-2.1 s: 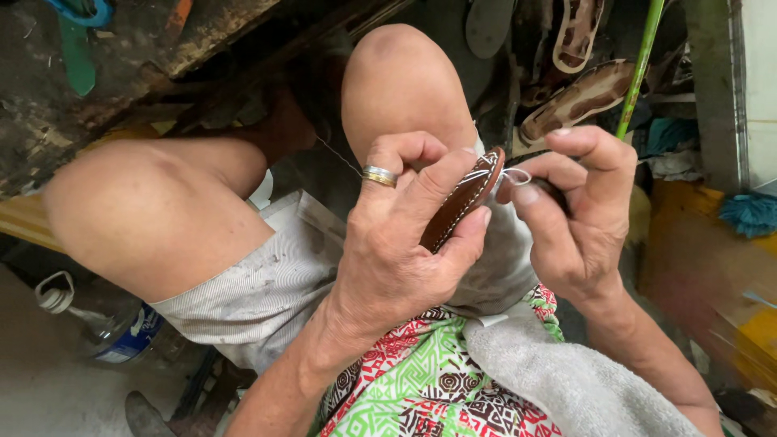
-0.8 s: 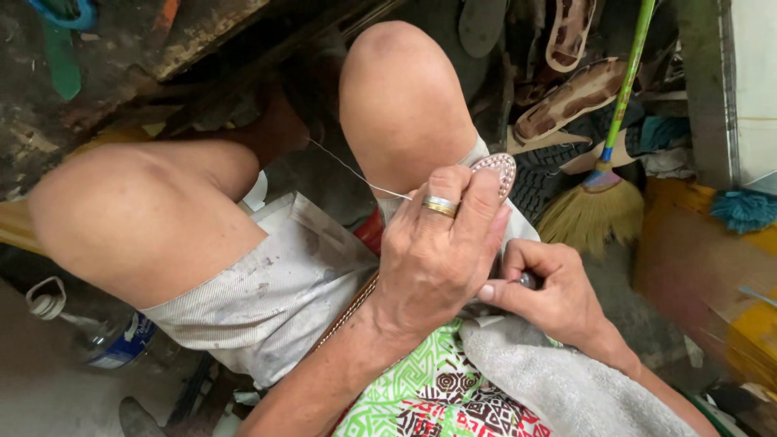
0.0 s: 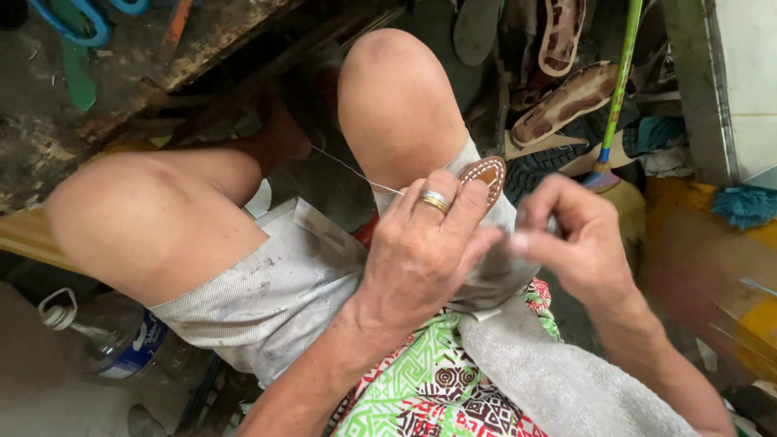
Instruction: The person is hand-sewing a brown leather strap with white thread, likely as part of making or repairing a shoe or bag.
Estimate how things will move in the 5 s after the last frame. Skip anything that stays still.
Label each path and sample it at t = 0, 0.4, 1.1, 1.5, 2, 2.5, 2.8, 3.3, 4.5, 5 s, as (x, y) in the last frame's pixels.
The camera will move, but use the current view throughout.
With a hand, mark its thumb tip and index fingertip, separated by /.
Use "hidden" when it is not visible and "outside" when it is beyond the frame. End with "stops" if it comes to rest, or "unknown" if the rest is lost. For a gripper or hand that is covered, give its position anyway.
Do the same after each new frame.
brown leather strap: (486, 177) (404, 272) (478, 192) (471, 192) (470, 190) (467, 188) (467, 189) (436, 210) (476, 186) (479, 193)
dark-handled stitching awl: (552, 227) (521, 197) (525, 204) (526, 221) (524, 217) (522, 216) (522, 217) (506, 200) (537, 215) (533, 218)
white thread: (381, 186) (394, 203) (452, 185) (454, 183) (452, 179) (451, 177) (451, 177) (457, 179) (421, 186) (399, 189)
left hand: (499, 221)/(480, 180) (298, 240)/(307, 233) (472, 220)/(467, 192) (452, 216)/(457, 190) (451, 211)/(458, 185) (448, 209)/(455, 185) (449, 209)/(456, 185) (435, 210)/(438, 182) (463, 219)/(466, 189) (466, 226)/(464, 196)
right hand: (496, 250)/(529, 242) (469, 206)/(511, 187) (504, 216)/(504, 191) (489, 217)/(491, 198) (490, 208)/(490, 190) (487, 207)/(486, 190) (487, 206)/(486, 191) (472, 194)/(468, 178) (500, 207)/(495, 192) (501, 217)/(496, 201)

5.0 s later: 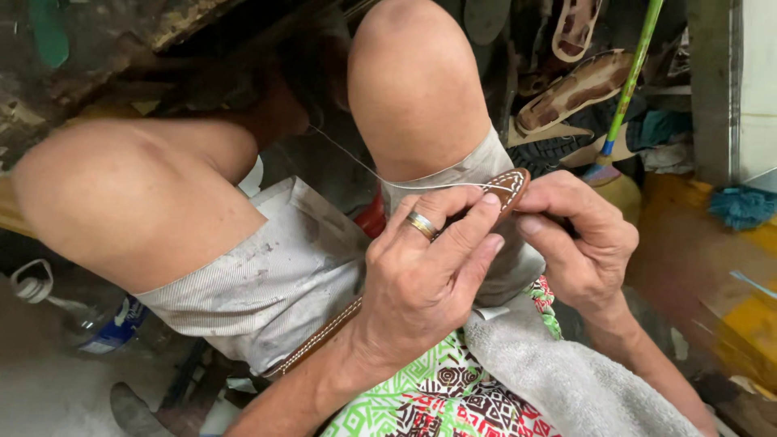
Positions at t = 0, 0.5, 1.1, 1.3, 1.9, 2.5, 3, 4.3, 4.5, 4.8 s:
brown leather strap: (505, 194) (505, 198) (506, 200) (504, 199) (487, 190) (481, 184) (474, 200) (511, 211) (501, 226) (477, 236)
dark-handled stitching awl: (559, 223) (556, 225) (549, 217) (547, 217) (550, 220) (547, 217) (559, 207) (581, 241) (588, 254) (552, 277)
white thread: (419, 186) (412, 187) (412, 188) (411, 188) (408, 189) (409, 189) (455, 177) (426, 183) (412, 185) (407, 200)
left hand: (491, 231)/(493, 199) (493, 234)/(492, 208) (486, 227)/(495, 208) (483, 228)/(492, 209) (475, 225)/(477, 201) (471, 226)/(473, 199) (466, 226)/(468, 198) (498, 241)/(504, 193) (504, 255)/(493, 181) (487, 259)/(481, 210)
right hand: (524, 219)/(519, 201) (524, 224)/(519, 206) (533, 223)/(527, 203) (534, 224)/(528, 202) (521, 209)/(516, 192) (517, 195)/(511, 182) (514, 193)/(507, 187) (597, 248)/(584, 227) (601, 269)/(589, 248) (526, 303)/(522, 289)

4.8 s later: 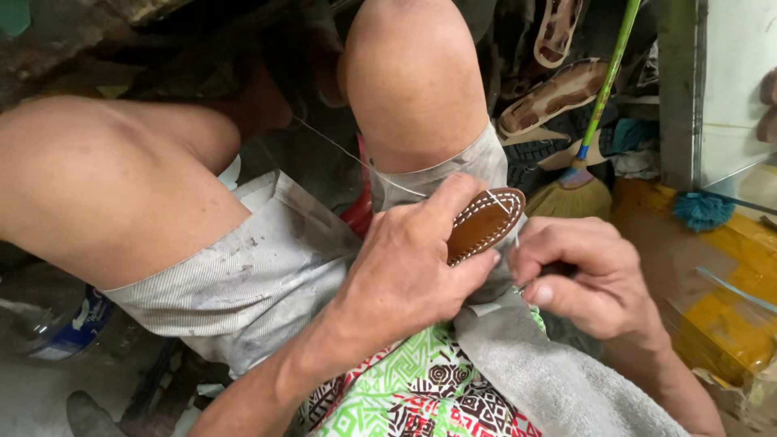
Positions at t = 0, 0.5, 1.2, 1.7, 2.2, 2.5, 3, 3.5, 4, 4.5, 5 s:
brown leather strap: (478, 228) (481, 224) (479, 215) (480, 214) (481, 223) (472, 241) (460, 228) (489, 220) (485, 212) (495, 214) (501, 205)
dark-handled stitching awl: (552, 269) (540, 253) (536, 250) (573, 246) (566, 243) (566, 236) (552, 217) (551, 236) (545, 225) (564, 215) (590, 233)
left hand: (487, 252)/(483, 202) (484, 239)/(496, 192) (490, 247)/(499, 187) (487, 236)/(506, 197) (481, 246)/(509, 196) (471, 268)/(511, 196) (461, 251)/(496, 181) (482, 246)/(523, 161) (478, 241)/(513, 155) (492, 233)/(519, 164) (494, 226)/(522, 166)
right hand: (528, 295)/(522, 281) (503, 271)/(539, 264) (513, 273)/(522, 259) (530, 246)/(535, 217) (532, 241)/(527, 215) (533, 240)/(524, 219) (520, 219)/(516, 207) (530, 229)/(531, 210) (520, 216)/(527, 202) (528, 223)/(527, 209) (548, 237)/(537, 210)

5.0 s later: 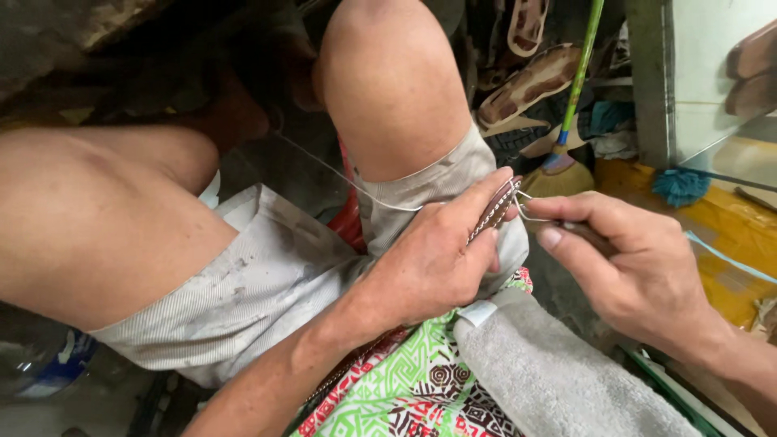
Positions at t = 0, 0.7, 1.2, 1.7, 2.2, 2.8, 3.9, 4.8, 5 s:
brown leather strap: (493, 212) (493, 217) (486, 214) (485, 216) (494, 214) (498, 211) (512, 234) (496, 225) (496, 222)
dark-handled stitching awl: (583, 233) (567, 232) (547, 234) (542, 231) (547, 208) (572, 245) (564, 251) (558, 228) (556, 225)
white thread: (391, 205) (391, 206) (389, 204) (387, 207) (392, 206) (393, 205) (438, 205) (413, 195) (413, 195)
left hand: (489, 234)/(511, 171) (491, 238)/(516, 180) (490, 235)/(507, 173) (487, 237)/(505, 170) (493, 237)/(510, 171) (497, 231)/(515, 165) (496, 252)/(507, 226) (487, 236)/(494, 212) (487, 234)/(495, 211)
right hand: (542, 240)/(529, 213) (533, 235)/(522, 215) (524, 226)/(516, 210) (517, 220)/(514, 209) (526, 220)/(525, 211) (551, 255)/(532, 221) (527, 262)/(518, 243) (526, 237)/(514, 216) (529, 235)/(511, 213)

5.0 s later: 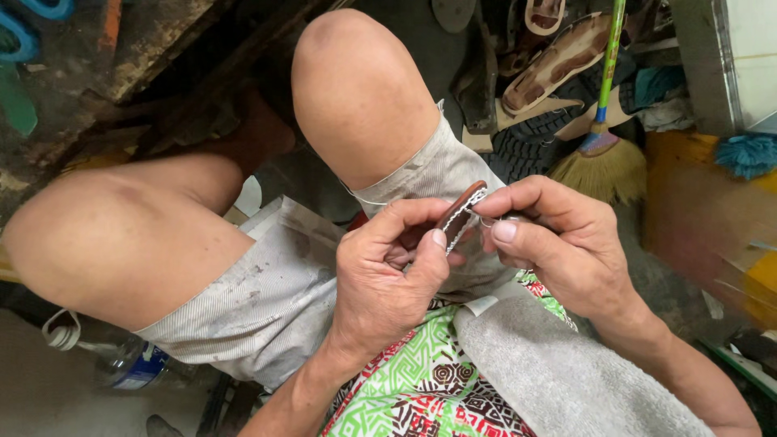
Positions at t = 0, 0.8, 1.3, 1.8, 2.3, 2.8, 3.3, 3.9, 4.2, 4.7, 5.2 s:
brown leather strap: (454, 222) (458, 220) (451, 221) (423, 255) (424, 252) (443, 221) (463, 208) (465, 204) (458, 230) (408, 298) (460, 235)
dark-handled stitching awl: (527, 220) (534, 229) (523, 226) (497, 195) (497, 198) (508, 201) (522, 205) (520, 198) (541, 215) (541, 228) (526, 222)
white thread: (370, 203) (388, 204) (372, 205) (454, 188) (453, 188) (363, 201) (393, 199) (398, 203) (405, 203) (420, 208) (368, 202)
left hand: (445, 234)/(453, 211) (445, 239)/(463, 216) (446, 234)/(455, 211) (418, 220)/(434, 208) (420, 220)/(433, 208) (433, 227)/(442, 205) (451, 234)/(459, 206) (457, 242)/(457, 201) (469, 255)/(457, 207) (370, 217)/(367, 206) (415, 229)/(425, 200)
right hand: (498, 231)/(483, 210) (498, 234)/(483, 209) (490, 225)/(475, 202) (490, 205)/(468, 189) (482, 208)/(461, 192) (488, 212)/(470, 194) (502, 215)/(486, 199) (495, 213)/(493, 198) (510, 229)/(514, 204) (510, 242)/(531, 181) (498, 234)/(509, 181)

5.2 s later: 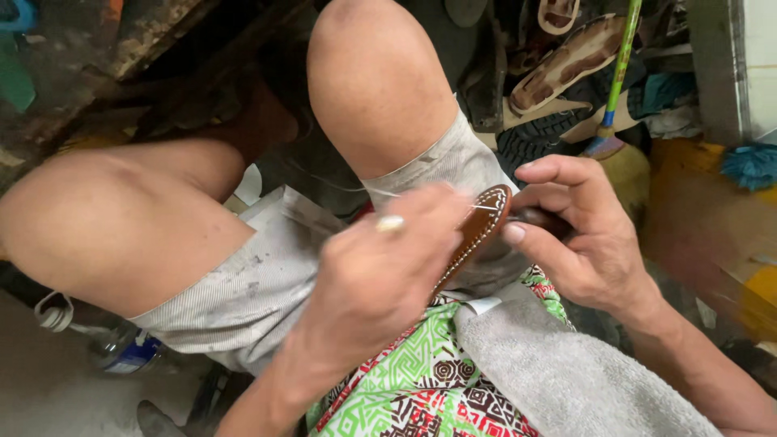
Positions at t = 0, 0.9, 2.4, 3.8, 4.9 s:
brown leather strap: (476, 231) (495, 204) (458, 220) (454, 225) (485, 207)
dark-handled stitching awl: (541, 221) (529, 216) (524, 217) (532, 208) (531, 229)
white thread: (386, 192) (369, 197) (345, 198) (460, 186) (360, 206)
left hand: (434, 223)/(445, 193) (471, 228)/(478, 197) (444, 218)/(467, 199) (460, 226)/(464, 187) (478, 214)/(484, 187)
right hand: (512, 232)/(527, 178) (517, 215)/(511, 204) (500, 216)/(496, 205) (516, 206)/(530, 171) (534, 239)/(528, 214)

